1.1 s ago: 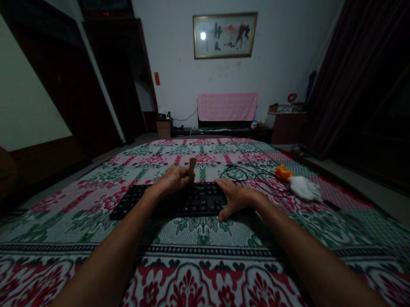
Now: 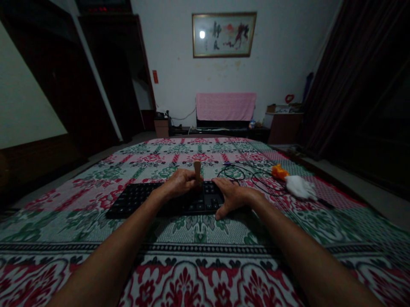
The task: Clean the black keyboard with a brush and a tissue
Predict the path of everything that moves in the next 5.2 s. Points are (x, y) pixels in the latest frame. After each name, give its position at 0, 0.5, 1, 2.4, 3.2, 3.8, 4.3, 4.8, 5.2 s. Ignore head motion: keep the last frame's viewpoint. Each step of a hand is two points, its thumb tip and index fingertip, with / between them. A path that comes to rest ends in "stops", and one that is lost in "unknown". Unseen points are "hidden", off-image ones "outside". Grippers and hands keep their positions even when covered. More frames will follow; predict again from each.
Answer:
black keyboard: (176, 199) (175, 198) (175, 199) (176, 199) (176, 200) (183, 198) stops
left hand: (198, 182)/(202, 182) (198, 183)/(200, 185) (199, 183)/(202, 185) (196, 191)/(201, 190) (195, 189)/(199, 188) (203, 187)/(206, 187) (199, 191)/(205, 191) (200, 192)/(205, 192) (192, 192)/(197, 194)
right hand: (219, 218)/(210, 182) (219, 219)/(210, 182) (219, 220)/(210, 182) (218, 221)/(210, 184) (209, 221)/(206, 180) (213, 217)/(206, 181) unknown

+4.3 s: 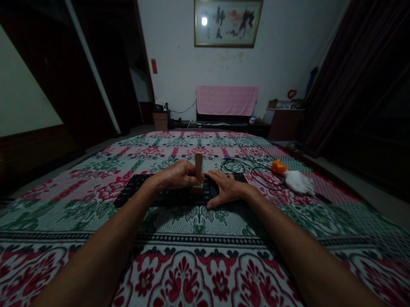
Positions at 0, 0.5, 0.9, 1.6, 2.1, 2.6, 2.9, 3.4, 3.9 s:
wooden-handled brush: (198, 173) (199, 174) (193, 174) (193, 169) (181, 162) (188, 160) (182, 159) (185, 160) (185, 162)
left hand: (199, 184)/(204, 184) (199, 185)/(205, 185) (191, 185)/(197, 186) (196, 180)/(200, 180) (187, 172)/(187, 172) (194, 167)/(195, 167) (185, 168)/(187, 168) (188, 169)/(190, 169) (187, 172)/(190, 172)

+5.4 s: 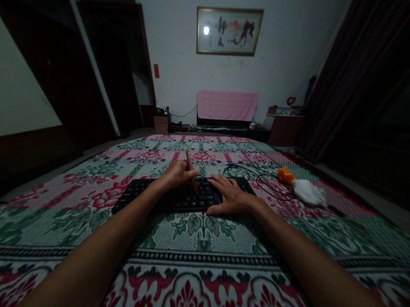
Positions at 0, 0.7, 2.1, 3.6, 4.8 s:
wooden-handled brush: (191, 170) (190, 172) (193, 171) (193, 178) (204, 184)
left hand: (199, 174)/(195, 177) (199, 172)/(193, 179) (200, 174)/(196, 180) (201, 177)/(196, 184) (212, 183)/(206, 189)
right hand: (208, 216)/(208, 180) (208, 216)/(208, 180) (209, 216)/(208, 180) (218, 215)/(209, 180) (217, 215)/(209, 181)

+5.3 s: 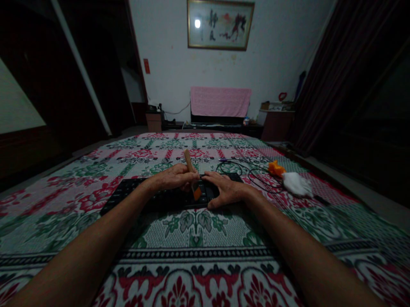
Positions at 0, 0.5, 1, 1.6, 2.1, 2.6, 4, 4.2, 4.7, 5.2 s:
black keyboard: (175, 194) (175, 193) (178, 194) (177, 193) (177, 193) (178, 194) (181, 191) stops
wooden-handled brush: (192, 175) (195, 177) (185, 176) (189, 176) (186, 176) (189, 177) (173, 182) (161, 176) (168, 180) (136, 167)
left hand: (200, 177)/(196, 184) (202, 184)/(206, 182) (192, 184)/(196, 183) (195, 185)/(199, 184) (190, 187)/(194, 186) (195, 186)/(199, 186) (178, 188)/(182, 186) (170, 182)/(171, 181) (175, 184)/(178, 183) (146, 165)/(147, 165)

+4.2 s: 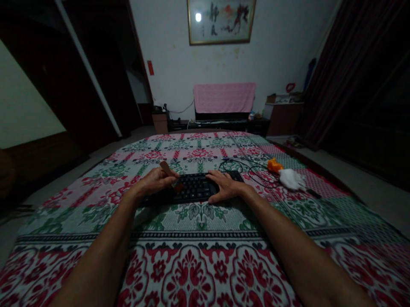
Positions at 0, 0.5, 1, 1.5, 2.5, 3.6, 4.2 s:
black keyboard: (191, 188) (191, 188) (190, 188) (188, 188) (194, 188) (195, 184) (193, 169)
wooden-handled brush: (172, 176) (177, 179) (151, 168) (143, 171) (148, 171) (144, 167) (133, 161)
left hand: (179, 181)/(180, 179) (183, 182)/(186, 181) (159, 166)/(159, 166) (151, 169)/(150, 168) (155, 169)/(155, 169) (150, 164)/(149, 163) (136, 159)/(134, 155)
right hand: (210, 205)/(205, 177) (210, 205)/(205, 176) (210, 206)/(206, 176) (211, 205)/(206, 174) (219, 204)/(211, 173) (239, 165)/(241, 172) (252, 152)/(248, 154)

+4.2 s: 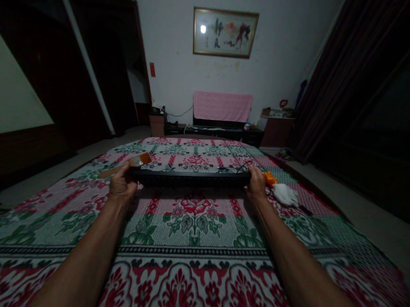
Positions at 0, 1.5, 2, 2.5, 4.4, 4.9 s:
black keyboard: (190, 178) (192, 183) (191, 183) (190, 176) (190, 199) (193, 198)
left hand: (130, 163)/(128, 160) (134, 168)/(133, 166) (135, 169)/(133, 167) (126, 159)/(124, 155) unknown

